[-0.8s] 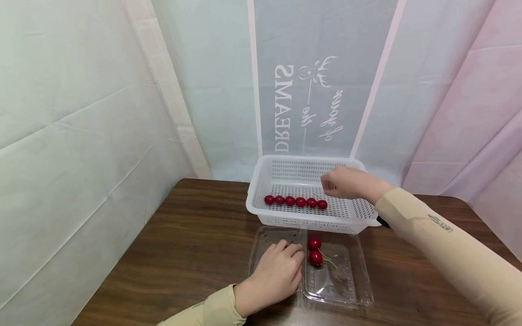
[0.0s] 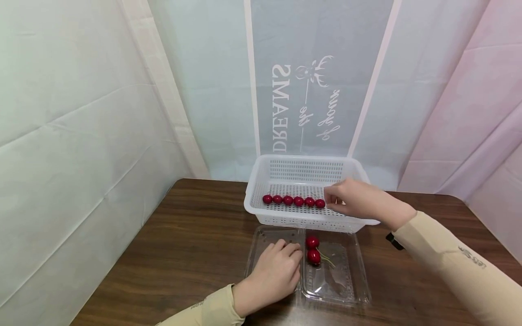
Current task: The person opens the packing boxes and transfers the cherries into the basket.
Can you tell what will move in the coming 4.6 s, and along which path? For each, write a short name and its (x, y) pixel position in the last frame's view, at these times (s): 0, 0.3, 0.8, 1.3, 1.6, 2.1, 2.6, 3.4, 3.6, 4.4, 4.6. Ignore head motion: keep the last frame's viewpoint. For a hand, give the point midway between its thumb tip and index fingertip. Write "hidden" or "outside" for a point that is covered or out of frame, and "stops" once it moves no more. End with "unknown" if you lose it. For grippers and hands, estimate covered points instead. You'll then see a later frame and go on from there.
right hand: (335, 210) (334, 219) (332, 233) (328, 245) (326, 250) (322, 254) (317, 258) (317, 260) (318, 261) (321, 265) (322, 265)

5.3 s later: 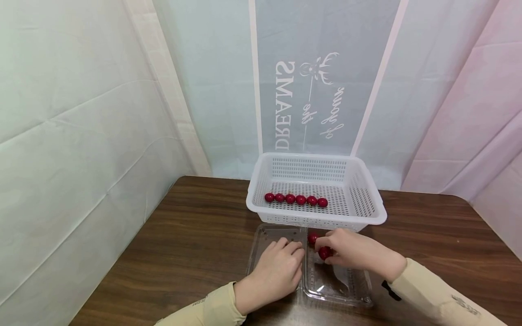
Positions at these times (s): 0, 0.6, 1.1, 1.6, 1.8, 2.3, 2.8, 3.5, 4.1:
red cherry: (325, 253) (330, 249) (332, 243) (334, 232) (334, 227) (335, 214) (330, 203) (324, 194) (322, 189)
right hand: (326, 260) (333, 256) (335, 251) (337, 241) (337, 236) (336, 220) (331, 209) (326, 199) (325, 194)

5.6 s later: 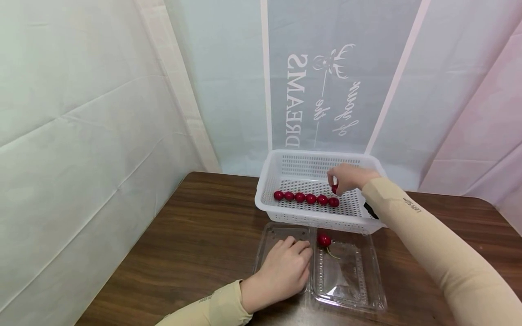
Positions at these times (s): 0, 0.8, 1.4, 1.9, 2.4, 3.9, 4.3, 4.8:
red cherry: (335, 188) (342, 195) (343, 197) (344, 200) (344, 202) stops
right hand: (342, 192) (349, 197) (352, 200) (352, 204) (351, 205) (348, 189) (347, 190) (349, 199)

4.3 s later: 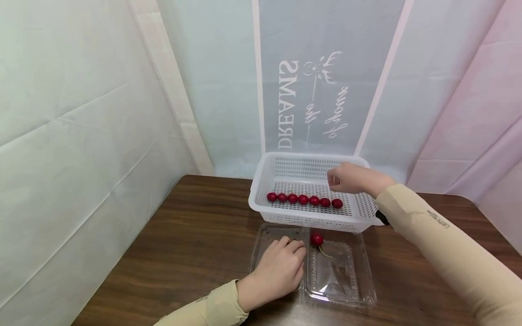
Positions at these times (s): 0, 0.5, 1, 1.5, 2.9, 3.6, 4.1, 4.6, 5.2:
right hand: (337, 190) (338, 198) (339, 207) (334, 220) (328, 244) (322, 248) stops

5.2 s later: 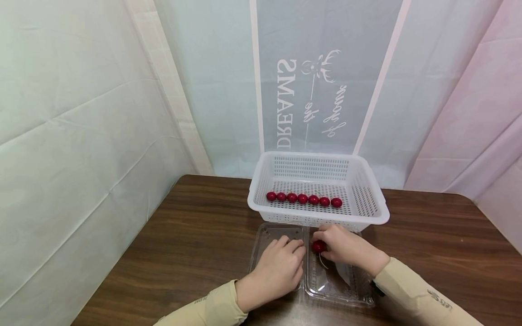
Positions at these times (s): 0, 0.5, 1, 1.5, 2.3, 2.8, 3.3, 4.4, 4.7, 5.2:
red cherry: (318, 246) (320, 245) (324, 243) (328, 240) (335, 218) (335, 205) (332, 196) (326, 185) stops
right hand: (323, 250) (325, 251) (329, 248) (334, 245) (339, 223) (341, 210) (337, 201) (333, 189) stops

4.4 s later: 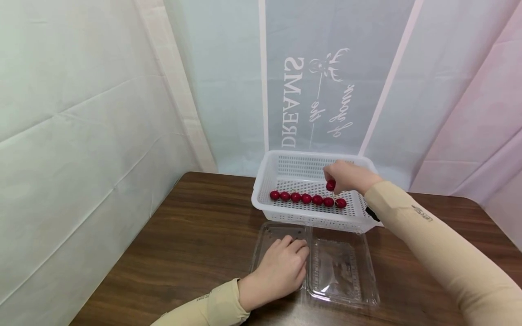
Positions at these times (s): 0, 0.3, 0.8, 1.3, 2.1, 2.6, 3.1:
red cherry: (331, 186) (331, 185) (332, 185) (339, 191) (349, 198) (351, 201) (350, 203)
right hand: (339, 189) (339, 189) (341, 188) (349, 194) (360, 200) (363, 203) (361, 206)

